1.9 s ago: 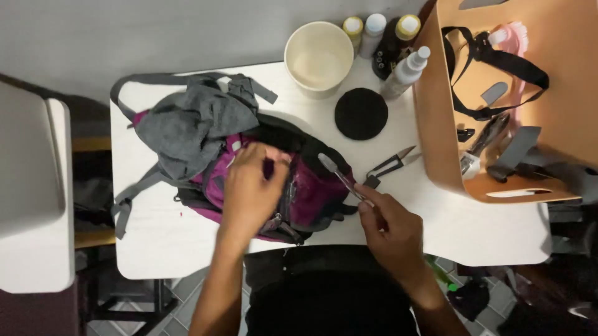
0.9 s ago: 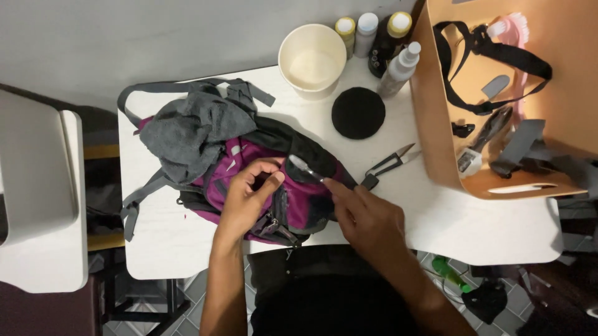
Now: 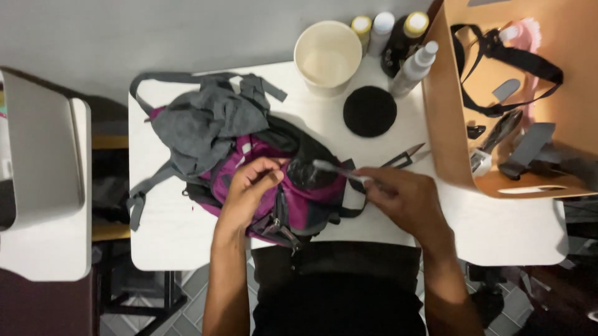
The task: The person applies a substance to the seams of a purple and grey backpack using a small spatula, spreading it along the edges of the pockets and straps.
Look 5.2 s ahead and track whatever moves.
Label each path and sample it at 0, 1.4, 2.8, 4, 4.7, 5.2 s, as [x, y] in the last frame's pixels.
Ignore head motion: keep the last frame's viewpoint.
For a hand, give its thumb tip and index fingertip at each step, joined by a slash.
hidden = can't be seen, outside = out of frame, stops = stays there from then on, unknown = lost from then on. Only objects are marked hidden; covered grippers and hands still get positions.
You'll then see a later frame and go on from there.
clear-handled toothbrush: [346, 173] [343, 182] [333, 70] [327, 182] [340, 192] [340, 188]
left hand: [283, 173]/[282, 175] [292, 161]/[293, 164] [298, 173]/[293, 167] [290, 177]/[289, 172] [289, 175]/[287, 176] [291, 177]/[290, 171]
right hand: [365, 185]/[357, 170] [359, 200]/[348, 186] [343, 72]/[344, 77] [347, 193]/[335, 182] [363, 209]/[347, 191] [359, 201]/[347, 188]

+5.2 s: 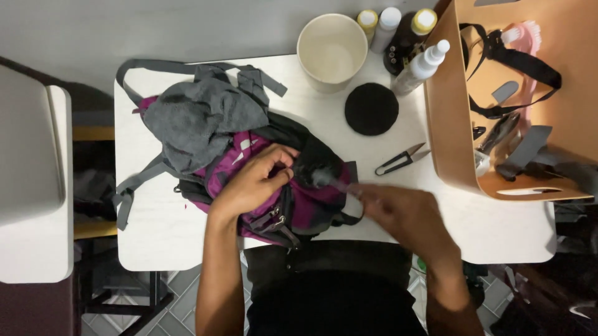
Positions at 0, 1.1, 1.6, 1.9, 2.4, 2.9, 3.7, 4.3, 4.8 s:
clear-handled toothbrush: [344, 187] [353, 200] [325, 176] [336, 181] [341, 192] [364, 184] [337, 178] [359, 130] [331, 74]
grey cloth: [204, 119] [204, 119] [204, 119] [204, 119] [204, 119] [204, 119] [204, 119] [204, 119] [176, 127]
left hand: [292, 175]/[291, 168] [291, 173]/[289, 176] [293, 178]/[293, 172] [292, 175]/[292, 169] [291, 175]/[291, 170] [291, 176]/[290, 170] [293, 174]/[291, 170] [262, 165]/[267, 158] [168, 157]/[149, 139]
right hand: [364, 201]/[350, 187] [374, 221]/[359, 204] [338, 194]/[328, 178] [353, 198]/[342, 184] [365, 207]/[352, 196] [385, 203]/[374, 191] [352, 193]/[339, 181] [377, 158]/[372, 143] [318, 129]/[326, 84]

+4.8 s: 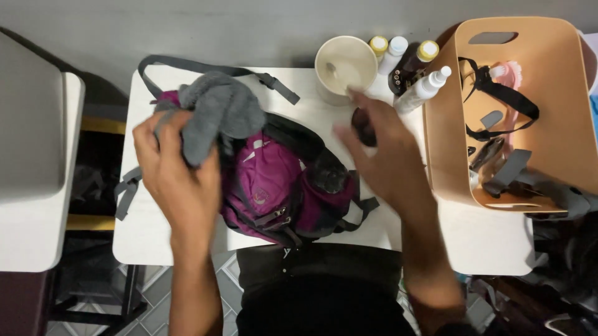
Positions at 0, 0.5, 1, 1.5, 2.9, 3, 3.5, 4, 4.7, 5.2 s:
purple and grey backpack: [264, 175] [257, 170] [256, 169] [257, 168] [272, 154] [276, 158] [285, 167] [268, 184] [255, 182] [256, 128]
clear-handled toothbrush: [348, 87] [348, 88] [348, 88] [348, 88] [345, 73] [350, 71] [364, 74] [342, 113] [295, 164] [323, 158]
grey cloth: [213, 112] [396, 203] [338, 193] [338, 190] [225, 53] stops
left hand: [204, 137]/[191, 118] [333, 152]/[309, 166] [316, 148]/[306, 156] [305, 153]/[306, 159] [244, 189]/[248, 187] [264, 194]/[261, 196] [280, 232]/[287, 208] [245, 251]/[252, 230] [227, 173]/[226, 146] [221, 141]/[148, 122]
right hand: [340, 130]/[351, 90] [405, 222]/[426, 179] [358, 248]/[339, 216] [345, 237]/[322, 208] [357, 75]/[362, 76] [360, 80]/[368, 76] [382, 87]/[372, 75] [341, 140]/[333, 133] [281, 212]/[287, 201] [336, 172]/[317, 168]

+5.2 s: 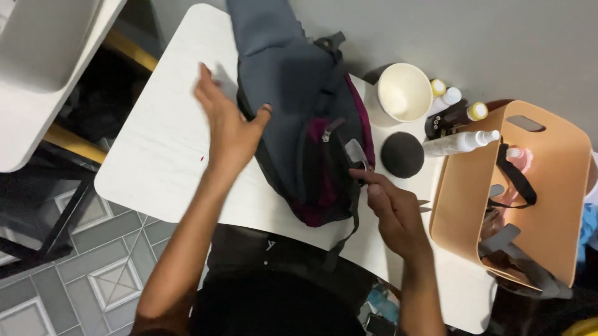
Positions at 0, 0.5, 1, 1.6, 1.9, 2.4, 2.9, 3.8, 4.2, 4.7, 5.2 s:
clear-handled toothbrush: [365, 169] [376, 168] [334, 169] [336, 135] [336, 134] [334, 130] [332, 135] [340, 166] [343, 145] [340, 139] [335, 130]
left hand: [266, 115]/[204, 67] [347, 112]/[330, 112] [339, 107]/[330, 104] [336, 110]/[328, 106] [334, 111]/[328, 105] [336, 110]/[329, 105] [333, 109]/[325, 102] [329, 111]/[328, 104] [328, 106]/[326, 102] [326, 109]/[332, 99] [324, 111]/[328, 100]
right hand: [377, 186]/[354, 177] [381, 181]/[378, 170] [348, 170]/[341, 164] [355, 146]/[348, 141] [356, 147]/[349, 141] [351, 142]/[343, 132] [349, 146]/[341, 139] [365, 167]/[349, 166] [365, 150]/[352, 148] [362, 148]/[351, 141] [358, 140]/[347, 131]

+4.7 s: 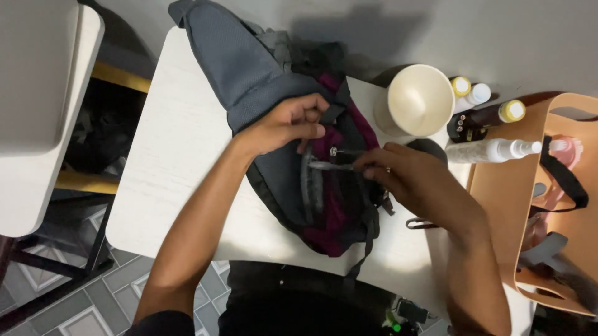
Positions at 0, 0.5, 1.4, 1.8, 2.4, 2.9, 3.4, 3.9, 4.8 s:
purple and grey backpack: [294, 140] [292, 140] [293, 141] [296, 141] [296, 141] [295, 141] [295, 143] [291, 148] [302, 156]
clear-handled toothbrush: [343, 167] [336, 159] [334, 213] [338, 195] [344, 205] [423, 121] [427, 127] [352, 216] [343, 229]
left hand: [325, 132]/[330, 118] [323, 131]/[327, 118] [324, 127]/[326, 119] [327, 125]/[323, 123] [327, 127]/[320, 123] [324, 127]/[321, 121] [324, 125]/[321, 121] [308, 164]/[290, 172] [296, 166]/[291, 173]
right hand: [368, 178]/[356, 168] [362, 168]/[350, 158] [356, 217]/[353, 220] [365, 197]/[356, 202] [369, 205]/[362, 213] [437, 133]/[434, 127] [446, 164]/[450, 130] [383, 240]/[370, 219] [366, 257]/[358, 240]

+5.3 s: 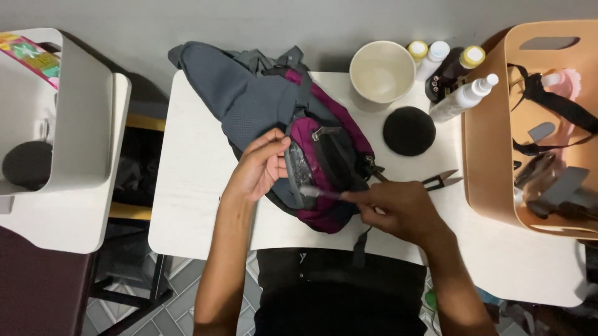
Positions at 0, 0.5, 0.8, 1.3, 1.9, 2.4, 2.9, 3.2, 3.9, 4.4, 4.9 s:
clear-handled toothbrush: [334, 195] [342, 188] [335, 193] [329, 161] [333, 154] [325, 180] [330, 178] [331, 181] [383, 84] [337, 112] [330, 139]
left hand: [287, 140]/[284, 146] [287, 139]/[286, 144] [289, 141]/[286, 145] [284, 146]/[282, 144] [298, 156]/[294, 154] [286, 156]/[283, 153] [303, 124]/[282, 103] [301, 126]/[282, 104] [306, 129]/[297, 126] [271, 124]/[267, 132] [271, 129]/[262, 137]
right hand: [359, 202]/[346, 197] [363, 202]/[354, 195] [359, 207]/[348, 198] [350, 183]/[350, 174] [353, 177]/[347, 172] [338, 207]/[348, 218] [340, 208]/[346, 210] [346, 211]/[347, 203] [388, 88]/[400, 93] [366, 112]/[359, 109] [346, 124]/[353, 132]

